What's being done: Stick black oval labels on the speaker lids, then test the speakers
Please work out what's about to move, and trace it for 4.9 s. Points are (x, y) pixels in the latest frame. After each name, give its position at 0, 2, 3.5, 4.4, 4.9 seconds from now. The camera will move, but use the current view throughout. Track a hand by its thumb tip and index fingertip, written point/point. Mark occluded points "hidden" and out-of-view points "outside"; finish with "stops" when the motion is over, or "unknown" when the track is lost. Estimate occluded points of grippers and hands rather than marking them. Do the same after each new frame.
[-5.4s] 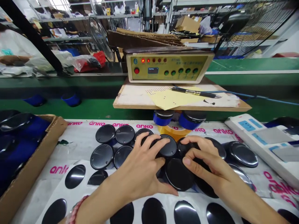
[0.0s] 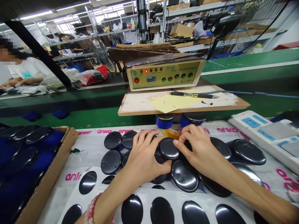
black oval label: hidden (217, 221) (153, 170) (157, 168) (157, 168)
black oval label: (195, 214) (195, 214) (195, 214) (195, 214) (192, 194)
left hand: (166, 159)/(165, 140) (150, 191)/(152, 180) (153, 183)/(146, 158) (167, 209)/(165, 193) outside/(150, 217)

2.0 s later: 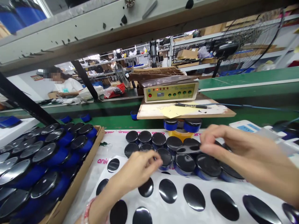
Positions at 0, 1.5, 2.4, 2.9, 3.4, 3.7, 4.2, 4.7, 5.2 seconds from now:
black oval label: (188, 149) (163, 156) stops
black oval label: (194, 197) (194, 197) (194, 197) (191, 176) (188, 156) (160, 138) (161, 142) stops
left hand: (161, 164)/(161, 161) (162, 166)/(157, 149) (172, 180)/(171, 171) outside/(160, 192) (156, 150)/(157, 146) (158, 147)/(158, 134) stops
right hand: (202, 150)/(206, 148) (167, 147)/(170, 152) unknown

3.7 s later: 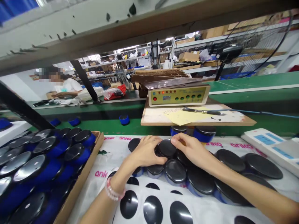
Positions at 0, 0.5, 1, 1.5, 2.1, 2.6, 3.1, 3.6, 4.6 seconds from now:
black oval label: (181, 214) (181, 214) (181, 214) (181, 214) (181, 214) (181, 214) (212, 181) (158, 155) (156, 161)
left hand: (165, 159)/(165, 144) (165, 160)/(167, 143) (165, 161)/(166, 144) (166, 161)/(165, 144) (164, 154)/(163, 138) outside outside/(151, 216) (158, 182)/(149, 156) (157, 178)/(147, 157)
right hand: (171, 138)/(173, 144) (171, 141)/(175, 148) (170, 142)/(176, 150) (170, 143)/(176, 150) (172, 156)/(173, 149) outside (226, 187)/(221, 192) (158, 149)/(154, 142) (155, 151)/(161, 157)

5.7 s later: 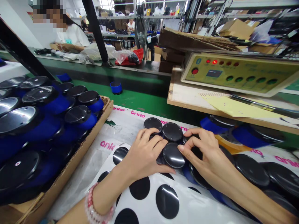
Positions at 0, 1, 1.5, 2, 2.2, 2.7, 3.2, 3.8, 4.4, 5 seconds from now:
black oval label: (127, 218) (127, 218) (127, 218) (149, 162) (159, 137) (151, 145) (150, 148) (150, 148) (142, 145) (142, 145)
left hand: (178, 172)/(168, 142) (163, 170)/(157, 156) (151, 192)/(140, 186) (151, 162)/(134, 168) (150, 141)/(135, 152) (152, 165)/(147, 140) (152, 165)/(147, 141) (150, 164)/(147, 142) (143, 155)/(138, 134) (140, 190)/(136, 184)
right hand: (182, 146)/(186, 152) outside outside unknown

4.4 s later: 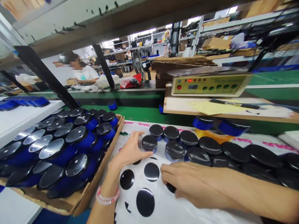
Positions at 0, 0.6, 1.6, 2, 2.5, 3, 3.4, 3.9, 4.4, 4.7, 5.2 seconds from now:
black oval label: (171, 186) hidden (172, 134) stops
black oval label: (151, 172) (151, 172) (151, 172) (151, 172) (151, 172) (151, 172) (151, 172) (151, 172) (144, 172) (143, 166) (159, 130)
left hand: (152, 153)/(146, 139) (154, 181)/(151, 178) (171, 143)/(171, 129) (171, 143)/(170, 130) (171, 143)/(170, 131) (171, 143)/(170, 130) (166, 141)/(166, 125) (153, 203)/(136, 168) (150, 199)/(132, 165) (150, 198)/(135, 167) (148, 158)/(139, 138)
right hand: (180, 189)/(170, 187) (184, 193)/(181, 202) (173, 125)/(179, 132) (174, 126)/(179, 133) (174, 127)/(180, 132) (174, 128)/(180, 132) (173, 129)/(181, 127) (153, 183)/(150, 177) (151, 178)/(150, 177) (146, 164)/(150, 163) (167, 119)/(162, 123)

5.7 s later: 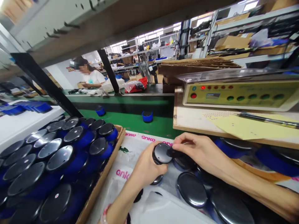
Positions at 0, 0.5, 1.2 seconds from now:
black oval label: (175, 152) (166, 153) (164, 156)

